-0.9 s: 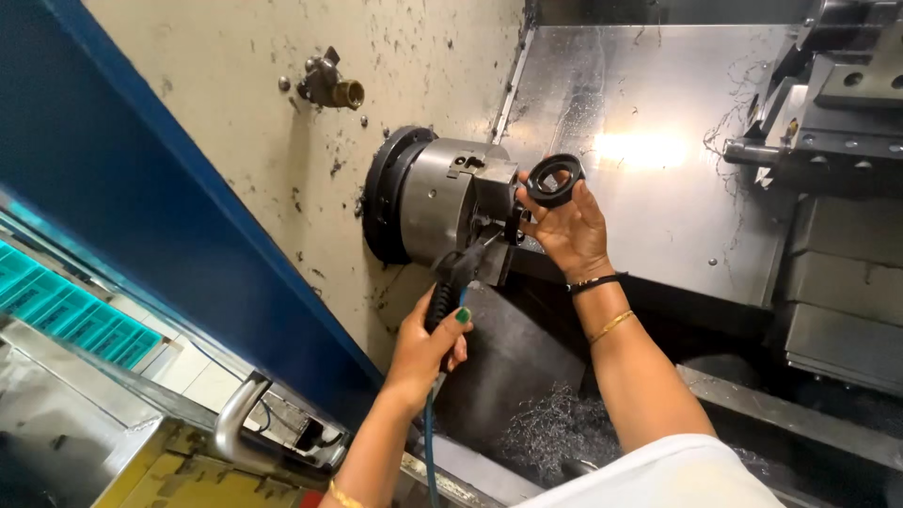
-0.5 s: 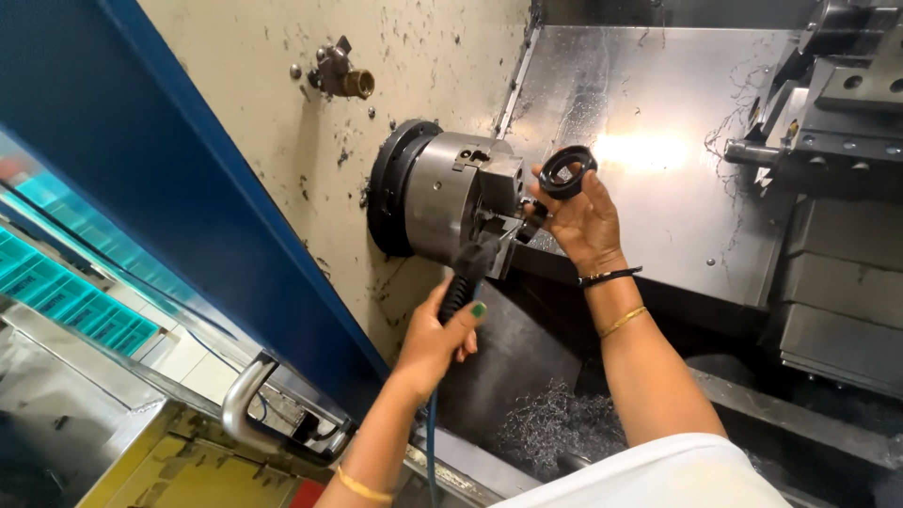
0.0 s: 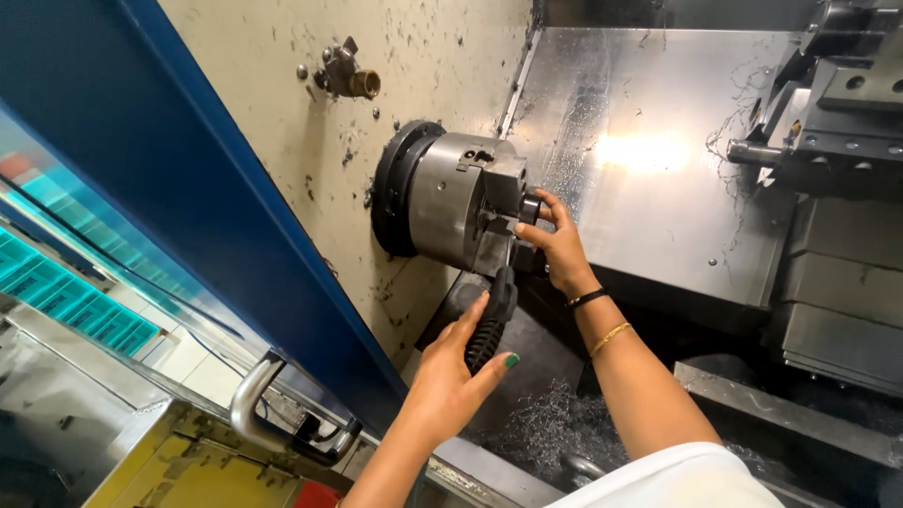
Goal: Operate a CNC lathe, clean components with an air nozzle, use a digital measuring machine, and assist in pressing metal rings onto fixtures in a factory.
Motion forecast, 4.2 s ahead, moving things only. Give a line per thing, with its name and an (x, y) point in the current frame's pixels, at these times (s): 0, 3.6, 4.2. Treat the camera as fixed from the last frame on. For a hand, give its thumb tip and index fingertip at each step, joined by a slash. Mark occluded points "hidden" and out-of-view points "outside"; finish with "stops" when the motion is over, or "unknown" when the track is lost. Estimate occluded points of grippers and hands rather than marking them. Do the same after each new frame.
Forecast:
black air blow gun: (494, 313) outside hidden
blue sliding lathe door with window: (155, 240) (818, 281) outside
left hand: (509, 358)/(483, 293) outside unknown

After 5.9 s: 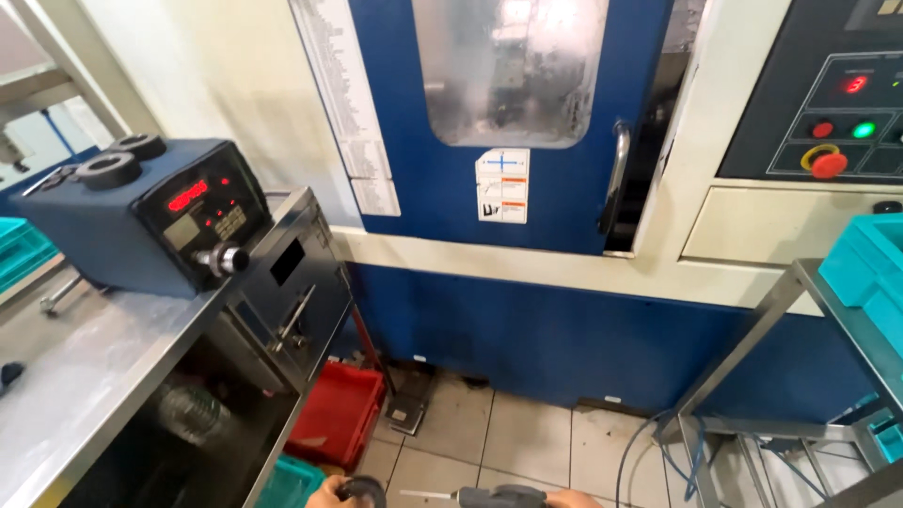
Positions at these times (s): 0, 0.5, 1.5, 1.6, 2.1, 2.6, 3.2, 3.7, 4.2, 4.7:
black metal ring: (363, 494) outside (418, 473) (430, 460) (514, 361) (420, 351) (217, 328) (206, 279) (201, 267) (178, 262)
left hand: (363, 489)/(355, 476) outside/(337, 505) (392, 447)/(421, 447) (403, 435)/(435, 432) (484, 346)/(516, 353) (415, 366)/(423, 367) (191, 431)/(198, 403) (209, 409)/(226, 396) (213, 390)/(230, 380) (208, 380)/(226, 370)

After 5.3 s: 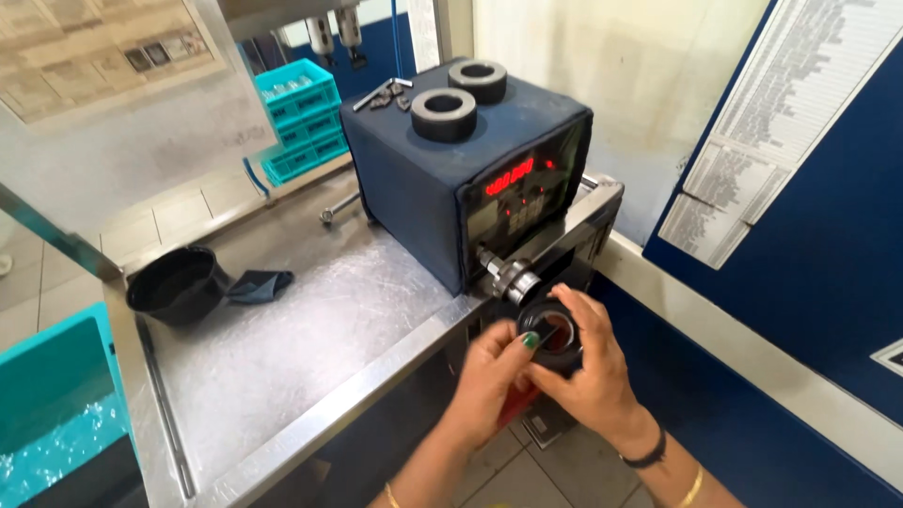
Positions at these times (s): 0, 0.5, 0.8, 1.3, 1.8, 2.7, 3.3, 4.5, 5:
black metal ring: (552, 334) (510, 283) (513, 281) (520, 280) (506, 284) outside hidden hidden hidden
left hand: (529, 340)/(532, 350) (515, 309)/(485, 272) (518, 314)/(490, 282) (513, 315)/(490, 280) (510, 316)/(487, 280) outside outside unknown
right hand: (525, 363)/(564, 291) (507, 308)/(515, 255) (523, 267)/(531, 293) (504, 377)/(493, 364) (504, 311)/(509, 254) (422, 403)/(411, 358) (437, 479)/(427, 430) unknown

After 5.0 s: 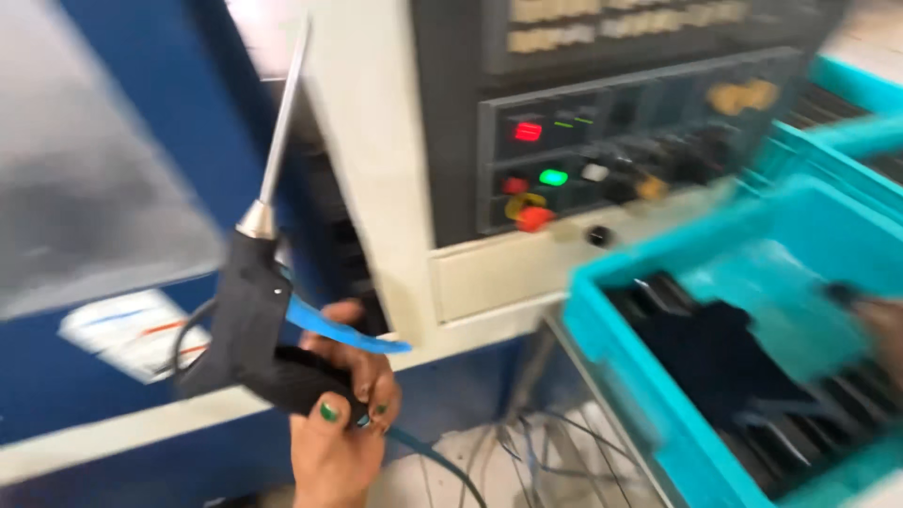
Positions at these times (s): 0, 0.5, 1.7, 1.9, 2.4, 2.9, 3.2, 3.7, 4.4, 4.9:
black air blow gun: (254, 317) (354, 298) (126, 338) outside (24, 259) (78, 226) (98, 236) (103, 235) (97, 241) (87, 231)
blue sliding lathe door with window: (127, 198) outside outside outside outside stops
black metal ring: (842, 295) hidden (275, 350) (225, 345) (148, 256) (143, 178) (107, 150) (90, 134) (82, 139) (76, 138)
left hand: (339, 406)/(350, 326) (355, 347)/(347, 312) (124, 390)/(104, 339) (23, 397)/outside (68, 285)/(4, 248) (102, 252)/(59, 212) (120, 264)/(79, 227) (122, 263)/(85, 227) (115, 269)/(76, 234) (106, 259)/(66, 221)

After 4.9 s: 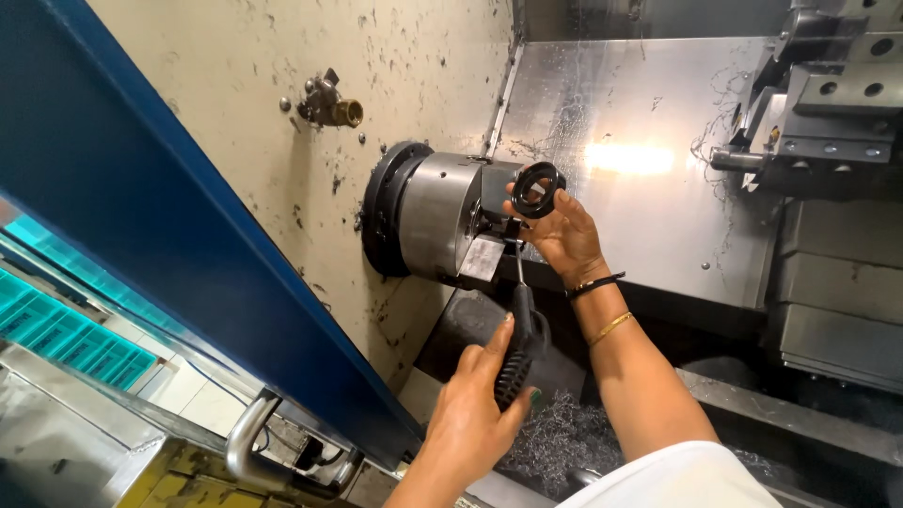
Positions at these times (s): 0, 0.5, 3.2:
black air blow gun: (519, 341) (515, 368) outside
blue sliding lathe door with window: (148, 254) (148, 254) (272, 204)
black metal ring: (512, 230) (530, 261) hidden
black metal ring: (536, 189) (545, 221) hidden
left hand: (527, 395)/(502, 315) (518, 417)/(500, 340) (443, 505)/(427, 492)
right hand: (561, 192)/(530, 172) (533, 226)/(540, 203) (503, 263)/(495, 258)

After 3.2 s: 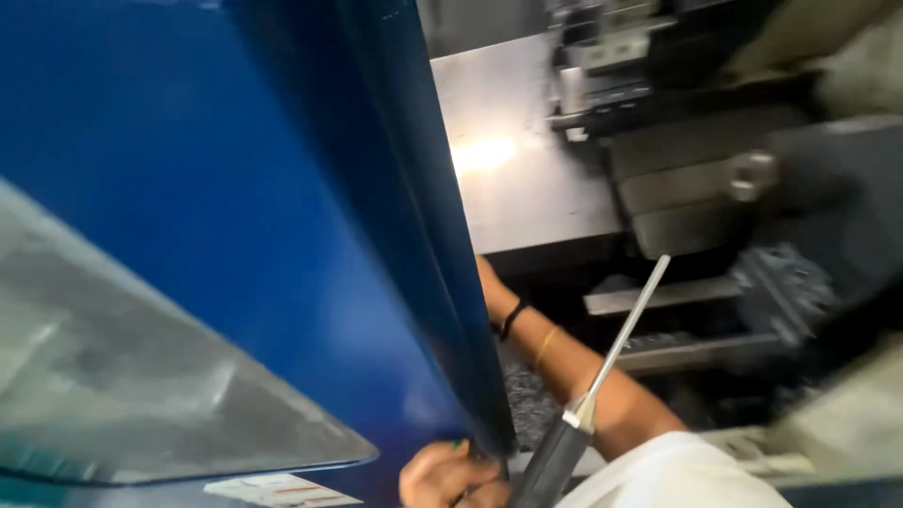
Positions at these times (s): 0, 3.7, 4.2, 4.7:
black air blow gun: (557, 452) hidden hidden outside
blue sliding lathe door with window: (212, 282) (647, 376) stops

